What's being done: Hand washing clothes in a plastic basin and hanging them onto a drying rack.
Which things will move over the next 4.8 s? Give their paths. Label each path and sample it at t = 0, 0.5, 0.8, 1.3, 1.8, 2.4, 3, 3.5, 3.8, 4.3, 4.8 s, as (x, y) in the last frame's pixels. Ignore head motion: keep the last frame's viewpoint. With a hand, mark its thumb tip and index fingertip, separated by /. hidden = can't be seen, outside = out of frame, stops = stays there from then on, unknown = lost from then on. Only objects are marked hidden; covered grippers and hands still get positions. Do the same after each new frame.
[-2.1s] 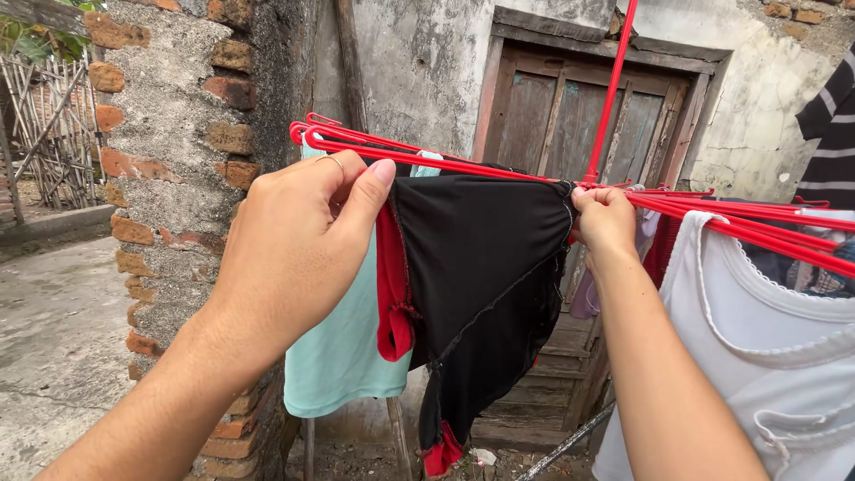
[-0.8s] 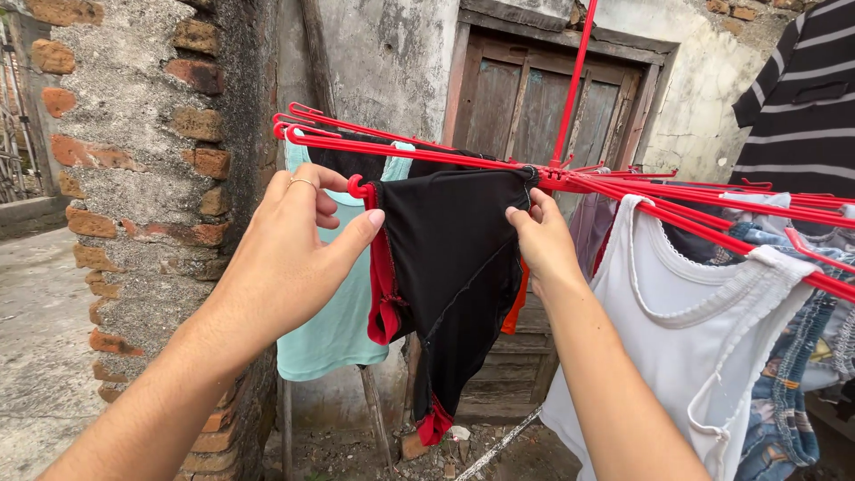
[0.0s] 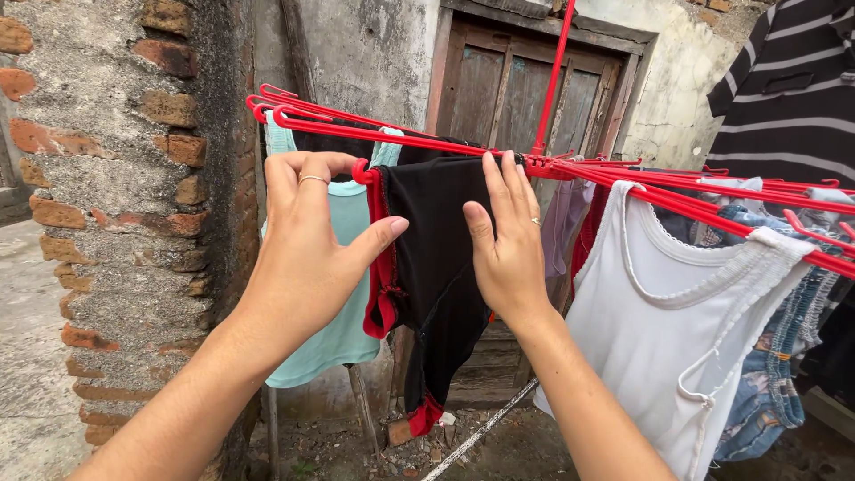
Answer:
red plastic drying rack: (537, 166) (527, 169) (546, 170) (546, 170) (546, 170) (546, 170) (546, 170) (574, 175) (560, 173) (573, 167) (551, 167)
black underwear with red trim: (430, 261) (460, 273) stops
blue patterned underwear: (764, 367) (764, 367) (764, 367) (764, 367) (764, 367) (764, 367) (764, 367) (764, 367) (698, 395) (840, 439) (788, 380)
left hand: (396, 225)/(347, 161) (387, 279)/(343, 202) (436, 304)/(405, 257) (395, 215)/(392, 156) (363, 218)/(364, 178) (564, 291)/(603, 251) (695, 362)/(771, 274) (655, 258)/(655, 237) (597, 198)/(605, 216) (583, 166)/(589, 188) (550, 171)/(567, 199)
right hand: (468, 206)/(490, 157) (578, 372)/(608, 320) (674, 366)/(716, 318) (747, 361)/(850, 322) (683, 372)/(716, 331) (623, 368)/(642, 320) (636, 385)/(679, 341) (720, 332)/(760, 288) (692, 435)/(681, 403) outside (693, 356)/(715, 307)

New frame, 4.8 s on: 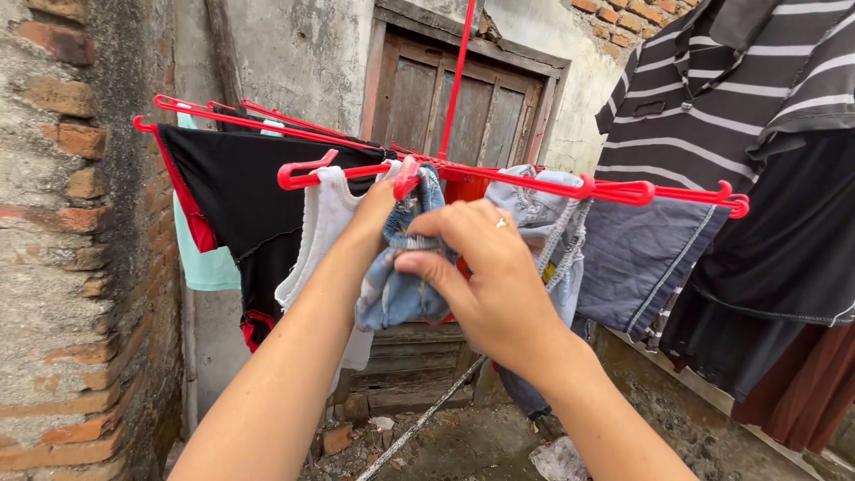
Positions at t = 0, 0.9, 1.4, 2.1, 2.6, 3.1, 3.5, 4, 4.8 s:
blue patterned underwear: (407, 261) (415, 230) (404, 230) (426, 250) (442, 252) (433, 257) (412, 259) (432, 262) (465, 266)
left hand: (409, 166)/(424, 188) (350, 235)/(399, 213) (354, 241)/(358, 190) (397, 214)/(396, 182) (405, 202)/(404, 174) (403, 241)/(385, 185) (389, 278)/(369, 258) (373, 294)/(347, 271) (431, 321)/(407, 292)
right hand: (403, 266)/(417, 235) (408, 152)/(417, 150) (426, 140)/(400, 177) (421, 175)/(420, 180) (430, 156)/(416, 183) (426, 175)/(419, 194) (418, 265)/(410, 245) (458, 277)/(454, 257) (467, 279)/(455, 259)

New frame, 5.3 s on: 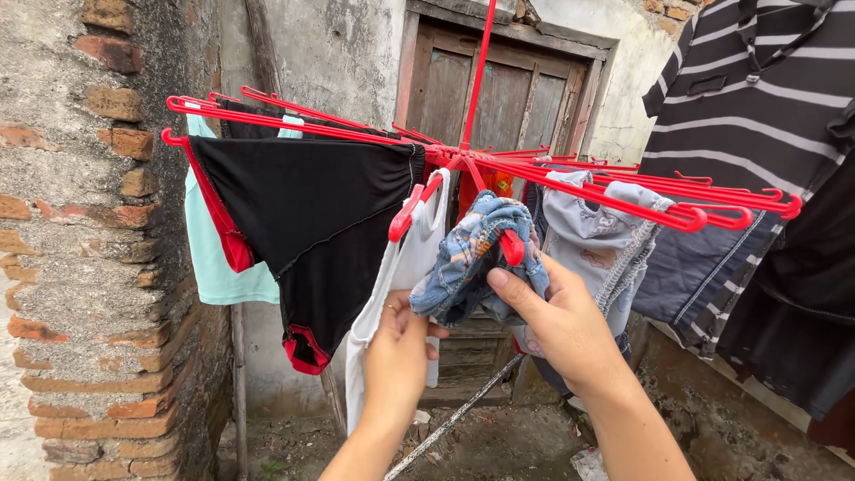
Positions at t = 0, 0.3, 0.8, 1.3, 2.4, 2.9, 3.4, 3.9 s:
red plastic drying rack: (462, 158) (462, 158) (462, 158) (462, 158) (476, 153) (481, 153) (490, 160) (487, 158)
blue patterned underwear: (478, 261) (457, 269) (457, 254) (442, 234) (462, 207) (444, 231) (432, 217) (441, 208)
left hand: (420, 309)/(426, 298) (383, 290)/(394, 294) (387, 279)/(402, 274) (440, 330)/(436, 325) (432, 189)/(406, 145) (409, 203)/(386, 189) (386, 189)/(368, 175) (390, 175)/(360, 164)
right hand: (496, 274)/(483, 252) (512, 270)/(486, 248) (501, 237)/(479, 228) (472, 199)/(472, 213) (423, 218)/(435, 165) (453, 204)/(439, 198) (441, 179)/(437, 181) (463, 207)/(438, 192)

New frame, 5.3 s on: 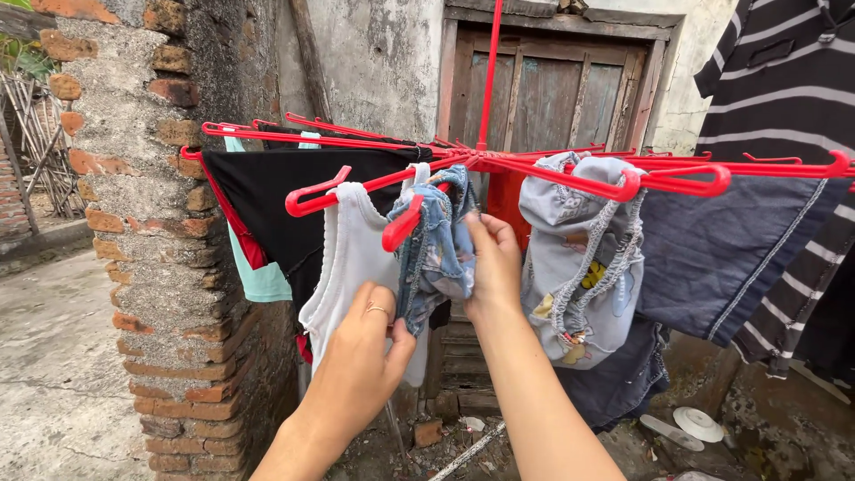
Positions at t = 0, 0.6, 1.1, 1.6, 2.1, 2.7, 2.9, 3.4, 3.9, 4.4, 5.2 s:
blue patterned underwear: (434, 247) (440, 231) (440, 231) (440, 231) (440, 231) (440, 231) (440, 231) (440, 231) hidden hidden hidden
left hand: (403, 322)/(391, 309) (397, 328)/(380, 297) (436, 430)/(421, 402) (413, 452)/(411, 464) outside outside outside outside outside outside outside
right hand: (476, 216)/(476, 219) (473, 297)/(458, 290) (536, 388)/(471, 357) (555, 463)/(485, 433) outside outside outside outside outside outside outside

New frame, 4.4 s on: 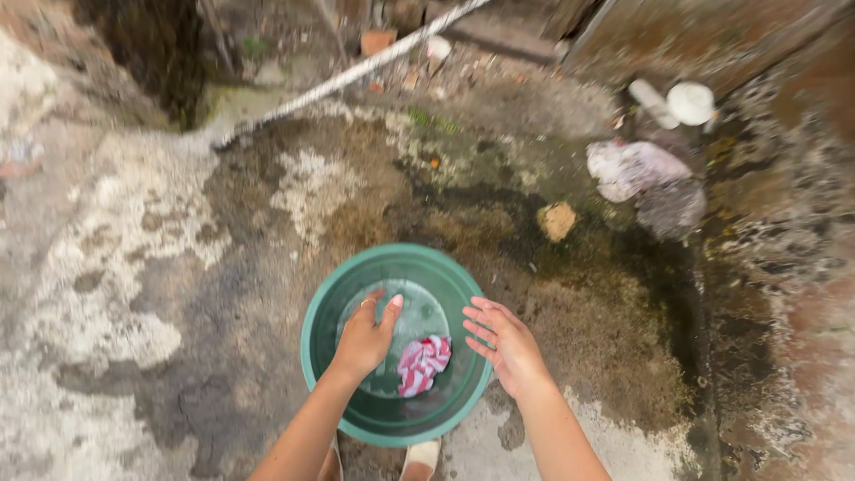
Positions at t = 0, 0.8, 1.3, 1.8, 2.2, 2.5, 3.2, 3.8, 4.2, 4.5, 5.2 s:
pink and white striped shorts: (422, 365) (417, 368) (408, 361) (389, 309) (389, 304) (396, 333) (480, 340) (477, 277) (515, 281) (522, 262) (474, 278)
left hand: (399, 304)/(380, 292) (382, 348)/(368, 342) (377, 363)/(369, 359) (370, 370)/(366, 367) (364, 372)/(362, 370) (366, 367)/(365, 363) (492, 383)/(494, 367) (470, 295)/(496, 300) (527, 302)/(535, 303) (534, 287)/(551, 286) (504, 301)/(494, 306)
right hand: (490, 308)/(475, 302) (436, 354)/(435, 351) (416, 342)/(416, 343) (417, 357)/(417, 359) (388, 338)/(388, 316) (389, 369)/(394, 353) (490, 318)/(458, 323) (501, 320)/(495, 311) (561, 279)/(535, 271) (575, 245)/(528, 243) (464, 285)/(470, 287)

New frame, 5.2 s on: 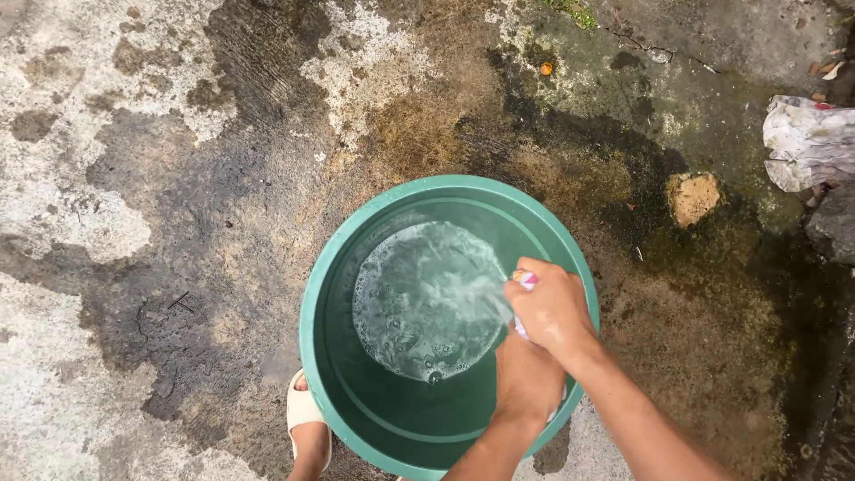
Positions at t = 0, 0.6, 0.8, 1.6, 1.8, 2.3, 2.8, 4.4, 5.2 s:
pink and white striped shorts: (526, 297) (547, 303) (577, 379) hidden hidden hidden hidden hidden hidden
left hand: (563, 333)/(545, 327) (566, 343)/(539, 325) (585, 373)/(555, 341) unknown
right hand: (509, 285)/(517, 289) (527, 294)/(540, 293) (566, 313)/(577, 308) outside outside unknown

